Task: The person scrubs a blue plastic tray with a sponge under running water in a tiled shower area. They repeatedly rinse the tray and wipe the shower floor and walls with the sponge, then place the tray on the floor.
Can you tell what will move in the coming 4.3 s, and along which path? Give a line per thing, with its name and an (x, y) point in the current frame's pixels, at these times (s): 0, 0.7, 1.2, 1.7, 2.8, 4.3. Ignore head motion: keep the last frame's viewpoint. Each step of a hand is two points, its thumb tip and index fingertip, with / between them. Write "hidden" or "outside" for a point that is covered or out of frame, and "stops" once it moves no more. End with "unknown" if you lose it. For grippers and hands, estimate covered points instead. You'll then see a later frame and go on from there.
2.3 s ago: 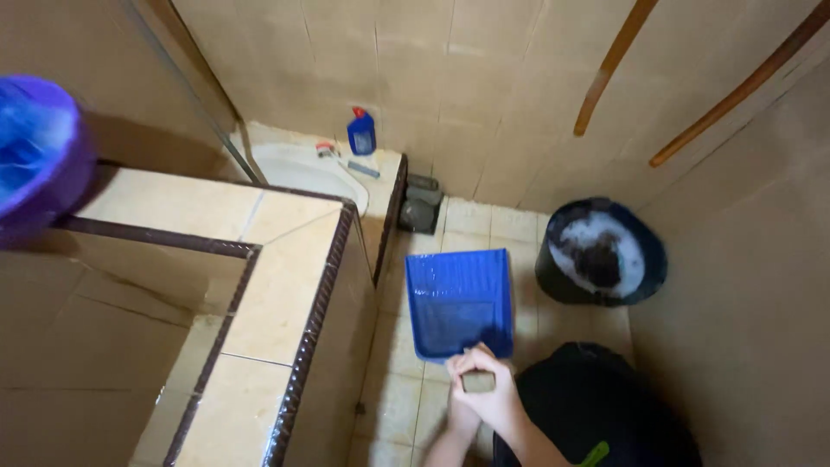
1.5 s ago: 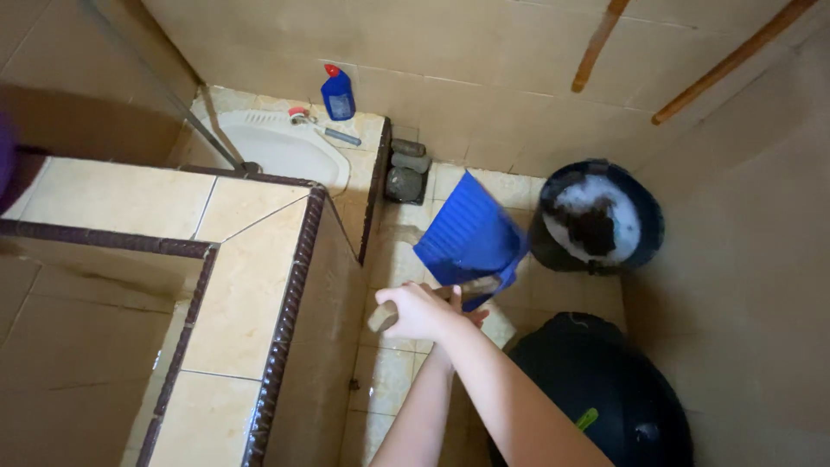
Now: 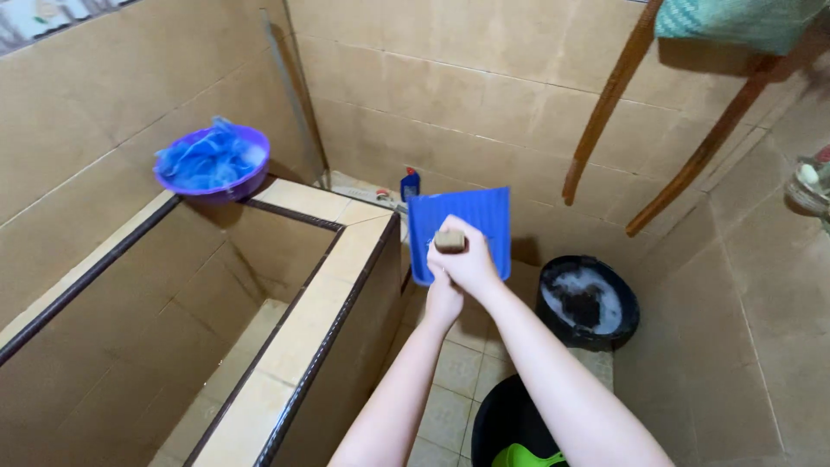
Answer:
blue dustpan with wooden handle: (460, 227) (28, 297) outside outside outside (75, 433)
left hand: (465, 271)/(438, 242) (171, 310)/(128, 284) outside outside outside outside
right hand: (428, 252)/(441, 247) outside outside outside outside outside/(102, 462)

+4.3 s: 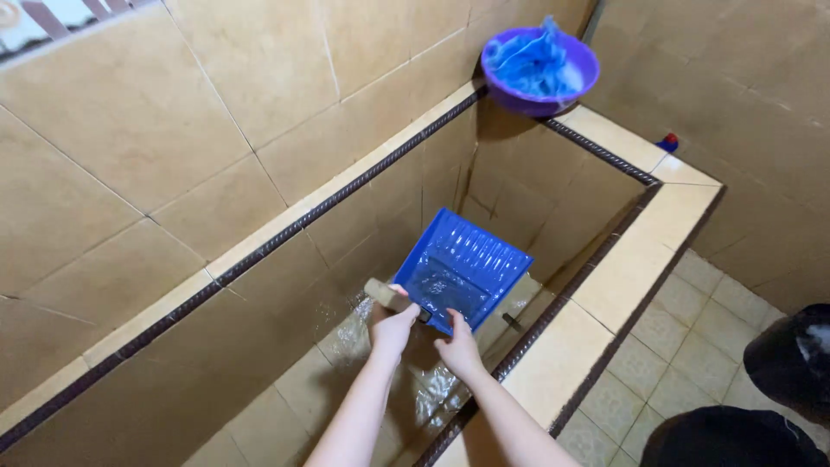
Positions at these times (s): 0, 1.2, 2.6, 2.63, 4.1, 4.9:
blue dustpan with wooden handle: (456, 275) outside outside outside (439, 341) (387, 392)
left hand: (416, 308)/(405, 296) outside (798, 286)/(781, 292) (801, 286)/(784, 291) (442, 336)/(414, 315) (379, 418)/(357, 411)
right hand: (439, 338)/(449, 309) (792, 290)/(802, 278) outside outside (404, 353)/(399, 331) (361, 448)/(355, 425)

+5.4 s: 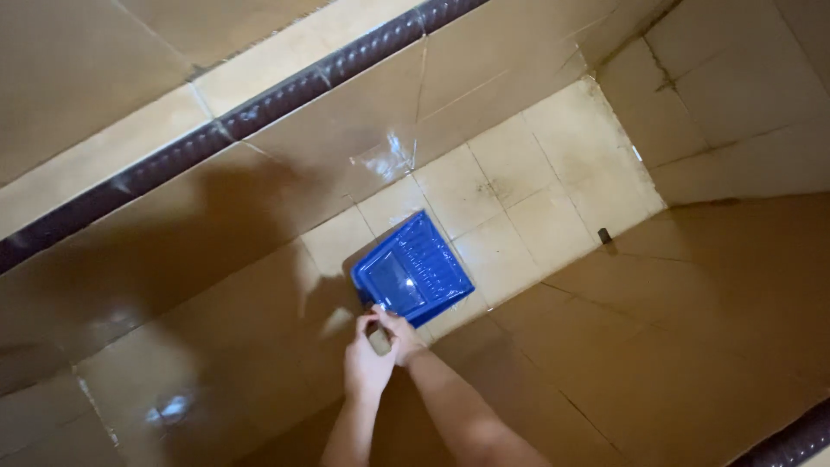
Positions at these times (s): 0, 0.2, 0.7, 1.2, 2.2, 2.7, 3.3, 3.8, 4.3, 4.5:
blue dustpan with wooden handle: (411, 272) (442, 260) (502, 264) (604, 373) hidden hidden outside outside outside outside
left hand: (395, 333)/(373, 316) (421, 319)/(401, 302) (442, 318)/(426, 302) (443, 353)/(423, 335) unknown
right hand: (371, 329)/(368, 310) (398, 322)/(396, 292) (429, 319)/(424, 284) (489, 413)/(534, 336) outside outside outside outside outside outside

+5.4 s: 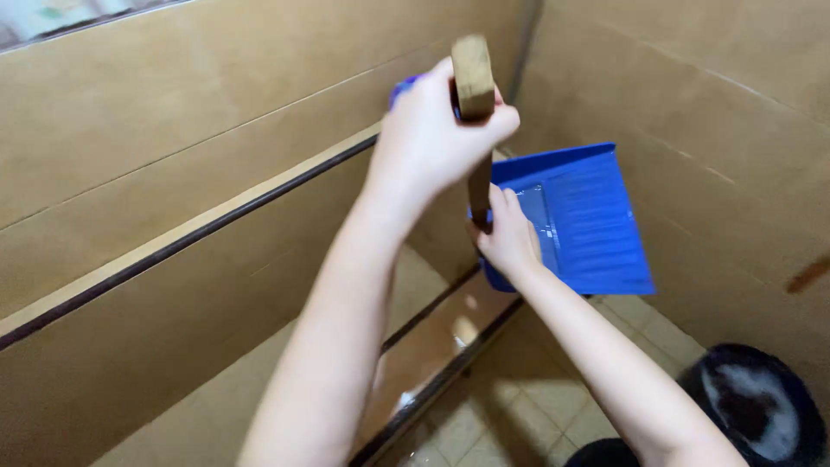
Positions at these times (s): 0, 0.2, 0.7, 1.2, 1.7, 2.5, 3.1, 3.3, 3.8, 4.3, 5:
blue dustpan with wooden handle: (558, 223) (345, 234) (153, 376) (171, 427) (213, 412) (254, 356) (270, 297) (272, 285) (360, 271) (574, 300) (687, 276)
left hand: (506, 114)/(483, 101) (218, 126)/(200, 111) (117, 356)/(90, 343) (157, 442)/(145, 440) (186, 443)/(175, 444) (213, 398)/(206, 400) (198, 310)/(191, 311) (181, 289)/(175, 289) (200, 230)/(196, 230) (457, 220)/(448, 221) (550, 222)/(541, 237)
right hand: (472, 224)/(480, 184) (295, 242)/(298, 200) (121, 399)/(126, 383) outside/(149, 466) (197, 462)/(192, 460) (225, 411)/(221, 401) (252, 347)/(261, 324) (247, 343)/(262, 310) (316, 301)/(319, 283) (502, 320)/(506, 303) (643, 303)/(634, 297)

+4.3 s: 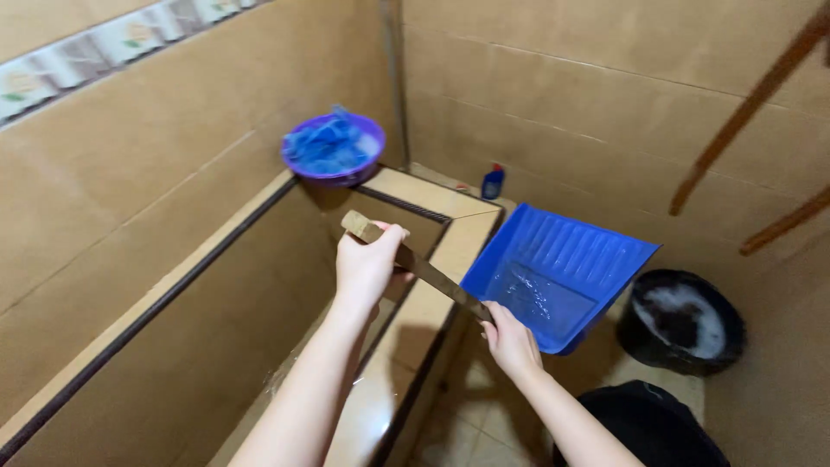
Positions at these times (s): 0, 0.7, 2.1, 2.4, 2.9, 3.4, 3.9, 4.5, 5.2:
blue dustpan with wooden handle: (547, 279) (649, 226) (608, 184) (553, 184) (367, 235) (132, 389) outside outside (257, 443)
left hand: (402, 229)/(393, 233) (505, 210)/(502, 227) (496, 179)/(485, 175) (406, 202)/(393, 196) (140, 275)/(124, 272) outside outside outside outside
right hand: (485, 322)/(484, 303) (618, 264)/(608, 260) (528, 245)/(524, 216) (476, 251)/(468, 222) (318, 300)/(302, 265) (112, 459)/(99, 413) outside outside outside

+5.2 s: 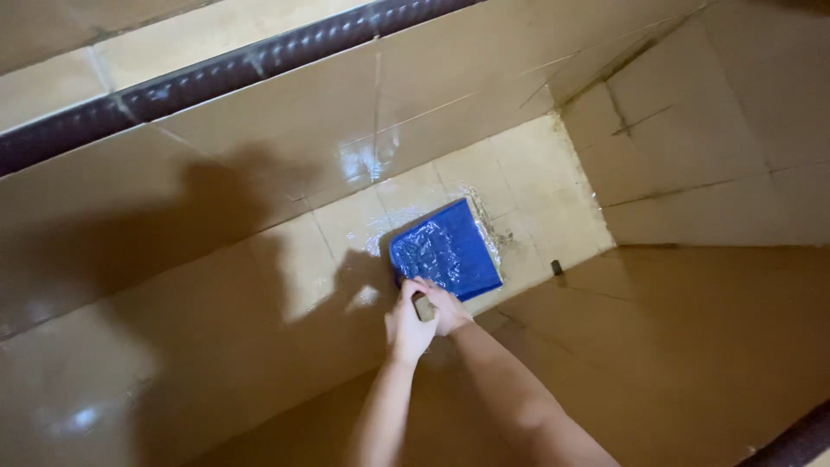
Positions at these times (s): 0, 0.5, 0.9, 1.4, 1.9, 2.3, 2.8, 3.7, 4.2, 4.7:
blue dustpan with wooden handle: (445, 254) (495, 253) (578, 256) outside outside outside outside outside outside hidden
left hand: (437, 306)/(420, 290) (427, 309)/(414, 297) (446, 291)/(429, 274) outside unknown
right hand: (410, 313)/(406, 291) (411, 310)/(408, 286) (433, 296)/(466, 249) (554, 324)/(584, 268) outside outside outside outside outside outside

